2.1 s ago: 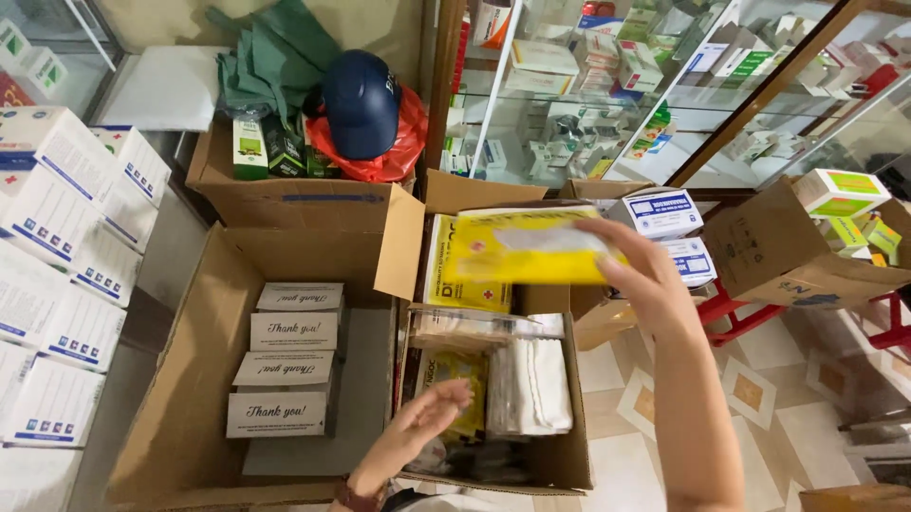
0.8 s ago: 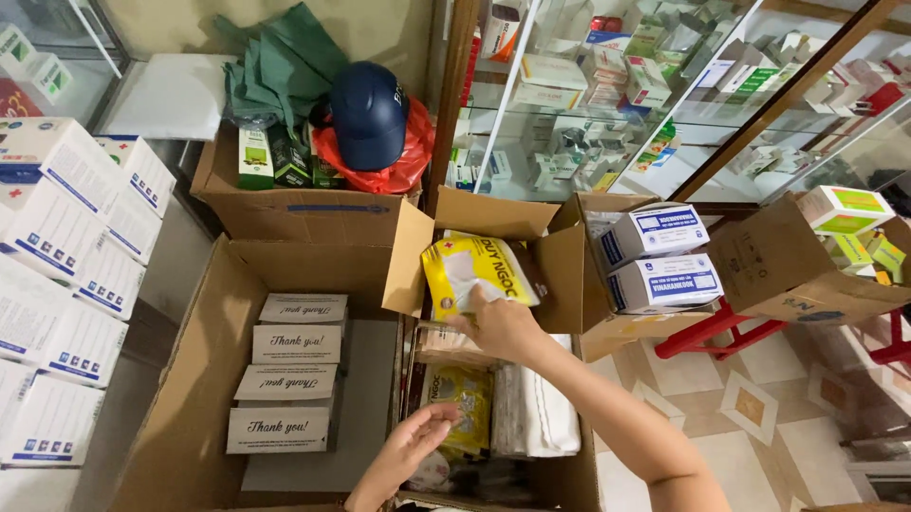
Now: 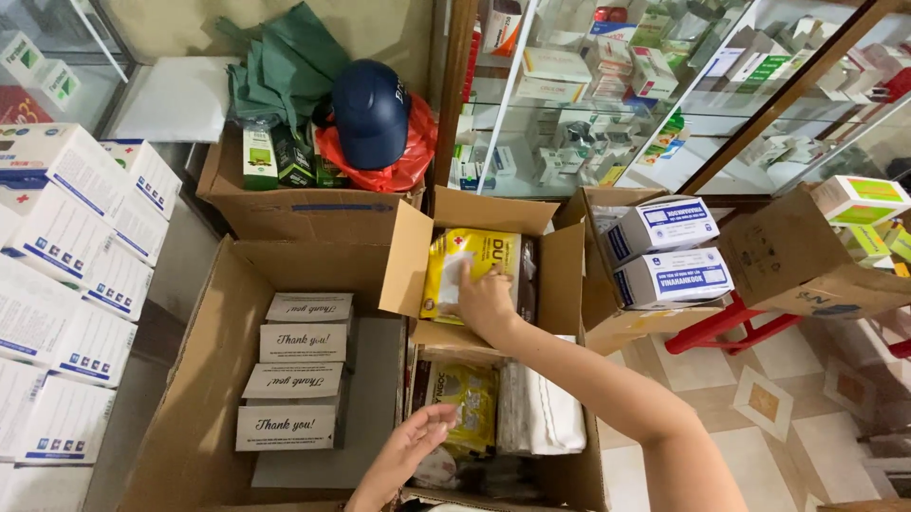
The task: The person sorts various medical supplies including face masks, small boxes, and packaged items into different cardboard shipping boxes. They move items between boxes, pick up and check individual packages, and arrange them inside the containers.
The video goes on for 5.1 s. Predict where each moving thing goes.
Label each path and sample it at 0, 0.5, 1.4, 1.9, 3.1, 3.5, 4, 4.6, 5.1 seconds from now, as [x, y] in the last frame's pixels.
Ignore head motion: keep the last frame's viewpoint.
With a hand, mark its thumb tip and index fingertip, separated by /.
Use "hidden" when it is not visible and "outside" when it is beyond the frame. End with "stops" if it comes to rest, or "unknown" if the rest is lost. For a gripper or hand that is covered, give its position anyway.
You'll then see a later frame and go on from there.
yellow face mask packet: [473, 274] [482, 278] [491, 269] [491, 269] hidden hidden hidden hidden hidden
white and blue 'Thank you' mask box: [481, 270] [481, 270] [493, 275] [494, 278] [489, 275] [466, 264] [273, 348] [284, 377] [286, 376]
left hand: [443, 424]/[455, 411] [443, 423]/[456, 408] [461, 340]/[446, 288] [452, 309]/[413, 252] [444, 296]/[432, 288] [383, 324]/[357, 284] [215, 377]/[213, 372] [252, 407]/[221, 392] [254, 407]/[221, 384]
right hand: [444, 311]/[468, 257] [469, 318]/[462, 269] [543, 311]/[533, 290] [575, 292]/[536, 281] [535, 283]/[532, 258] [532, 292]/[534, 254] [325, 348]/[326, 314] [313, 395]/[324, 357] [317, 402]/[329, 350]

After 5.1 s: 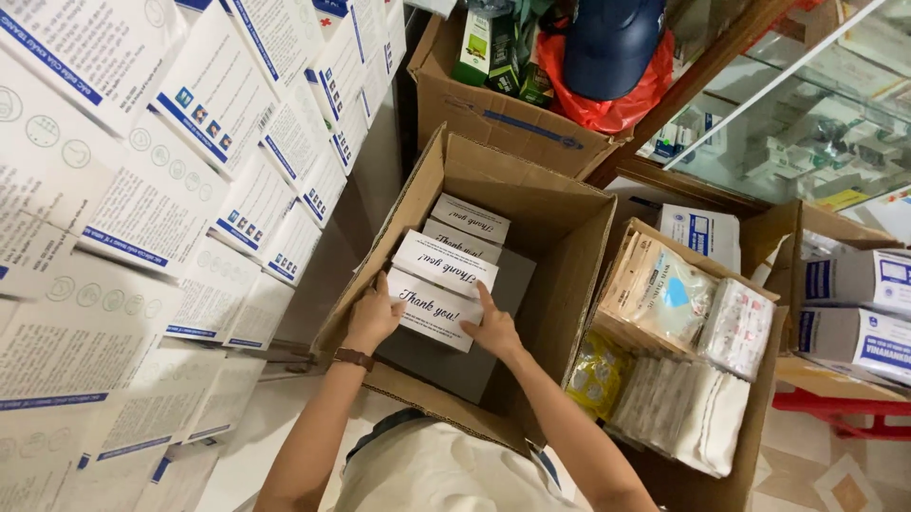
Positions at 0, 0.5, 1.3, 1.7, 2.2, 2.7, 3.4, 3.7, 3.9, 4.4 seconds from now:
white and blue 'Thank you' mask box: [440, 289] [460, 295] [443, 287] [447, 287] [449, 290] [451, 289] [460, 297] [460, 293] [462, 293] [465, 286]
left hand: [401, 303]/[379, 271] [424, 319]/[402, 275] [411, 310]/[387, 276] [410, 304]/[386, 269] [413, 296]/[387, 271] [441, 346]/[427, 329] [427, 332]/[421, 292] [433, 336]/[423, 292] [430, 329]/[416, 282] [429, 305]/[414, 295]
right hand: [462, 324]/[484, 280] [482, 324]/[502, 292] [473, 323]/[485, 289] [471, 321]/[481, 294] [471, 315]/[505, 289] [494, 287]/[505, 254] [492, 278]/[515, 258] [492, 274]/[514, 256] stops

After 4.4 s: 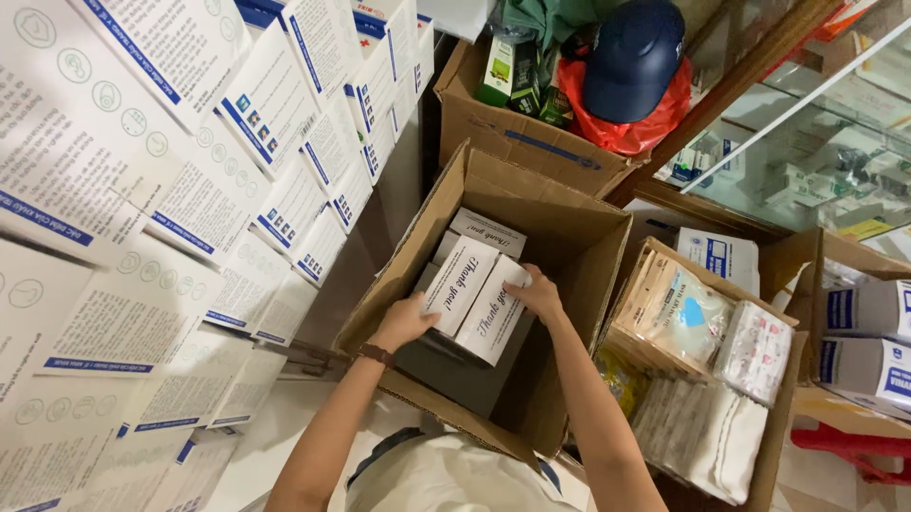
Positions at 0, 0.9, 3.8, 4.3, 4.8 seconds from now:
white and blue 'Thank you' mask box: [475, 299] [470, 297] hidden hidden [431, 326]
left hand: [438, 315]/[425, 305] [465, 296]/[458, 260] unknown
right hand: [504, 287]/[524, 265] [483, 352]/[484, 338] outside unknown

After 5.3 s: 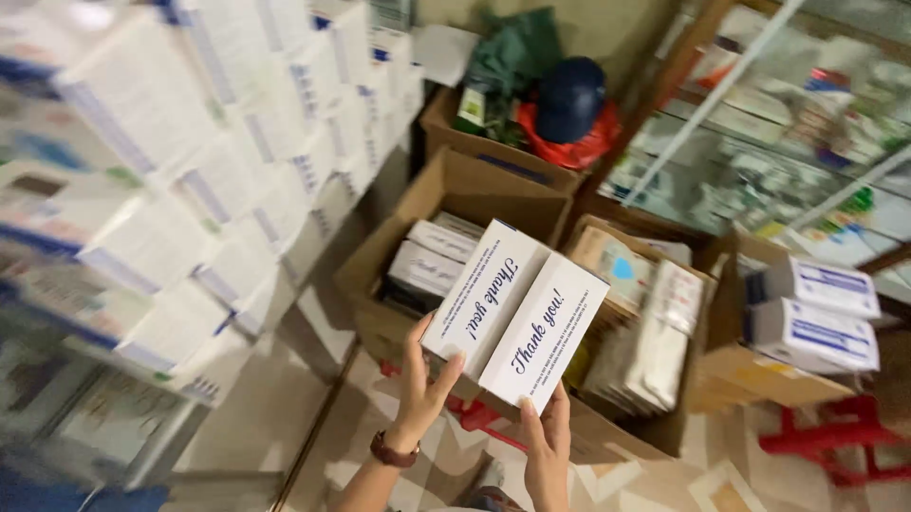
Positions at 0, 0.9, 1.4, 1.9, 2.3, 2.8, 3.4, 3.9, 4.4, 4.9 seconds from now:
white and blue 'Thank you' mask box: [515, 316] [551, 317] [566, 337] [566, 339] [570, 345] [570, 350] [540, 326] [537, 317] [511, 335] [553, 347]
folded white cloth: [653, 370] [653, 370] [678, 420] [663, 334] [572, 282] [635, 298] [621, 315] [528, 384] [614, 378] [649, 323]
left hand: [460, 357]/[432, 315] [500, 319]/[471, 300] [512, 321]/[496, 298] [525, 322]/[506, 298] [531, 331]/[510, 301] [536, 336]/[506, 296] [475, 297]/[505, 306] [469, 292]/[493, 295] [454, 293]/[485, 283] [483, 332]/[509, 281]
right hand: [528, 404]/[547, 373] [561, 419]/[578, 382] [634, 439]/[680, 417] [651, 415]/[661, 355] [559, 347]/[561, 304] [633, 327]/[645, 308] [605, 365]/[630, 333] [519, 438]/[515, 411] [631, 407]/[628, 383] [617, 371]/[636, 343]

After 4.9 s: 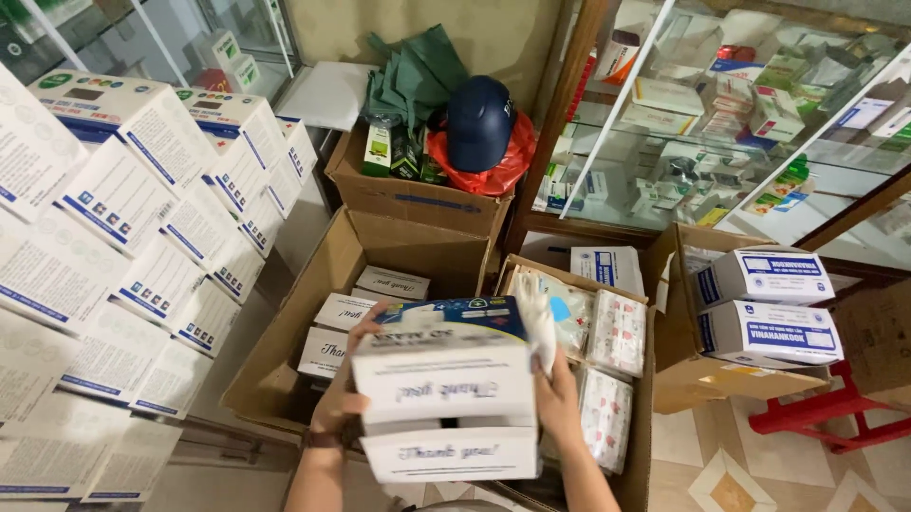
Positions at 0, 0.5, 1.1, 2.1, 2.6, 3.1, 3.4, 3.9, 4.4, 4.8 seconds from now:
white and blue 'Thank you' mask box: [446, 387] [466, 349] [492, 348] [453, 354] [470, 336] [468, 337] [487, 333] [432, 328] [408, 337] [367, 315]
folded white cloth: [537, 324] [554, 336] [444, 361] [545, 319] [587, 312] [468, 292] [537, 259] [603, 355] [595, 395] [595, 394]
left hand: [360, 404]/[382, 325] [451, 442]/[437, 383] [471, 456]/[445, 368] [449, 422]/[414, 365] [471, 393]/[398, 309] [474, 394]/[424, 309] [442, 398]/[452, 330] [402, 381]/[385, 306] [353, 350]/[348, 310] [319, 343]/[325, 346]
right hand: [529, 367]/[540, 331] [557, 357]/[559, 333] [488, 404]/[455, 363] [541, 337]/[542, 320] [581, 351]/[591, 326] [521, 331]/[472, 294] [549, 294]/[550, 263] [610, 389]/[617, 356] [577, 416]/[584, 381] [567, 412]/[583, 376]

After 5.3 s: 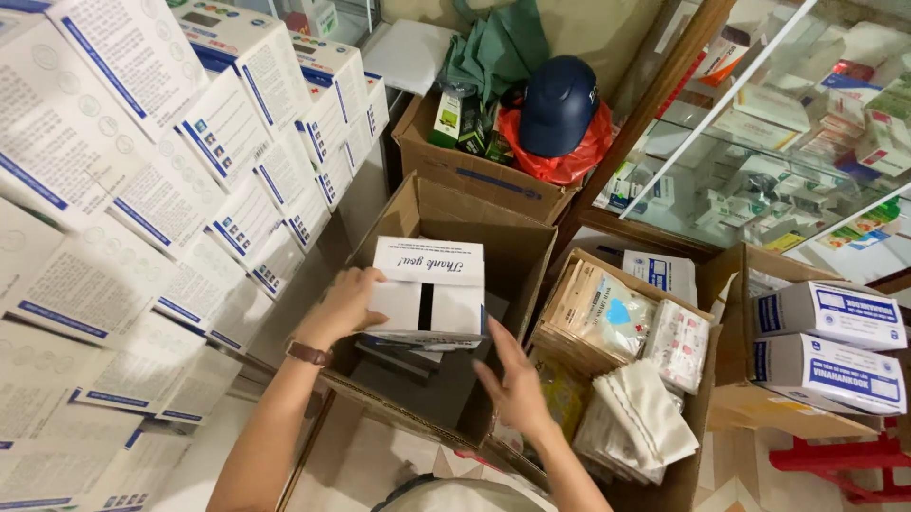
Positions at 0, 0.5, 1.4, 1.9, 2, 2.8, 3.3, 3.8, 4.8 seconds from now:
white and blue 'Thank you' mask box: [427, 293] [429, 296] [421, 301] [410, 298] [415, 306] [420, 321] [418, 312] [423, 300] [420, 304]
left hand: [385, 318]/[380, 279] [406, 299]/[410, 268] [360, 241]/[358, 213] [309, 308]/[313, 283] [308, 316]/[310, 291] [364, 312]/[363, 303] [362, 239]/[362, 237] [388, 244]/[372, 201] [380, 251]/[364, 230]
right hand: [477, 363]/[487, 323] [475, 372]/[455, 354] [422, 338]/[422, 310] [485, 302]/[496, 294] [503, 301]/[515, 287] [435, 356]/[462, 315] [475, 382]/[429, 358] [451, 364]/[462, 334] [461, 370]/[470, 314]

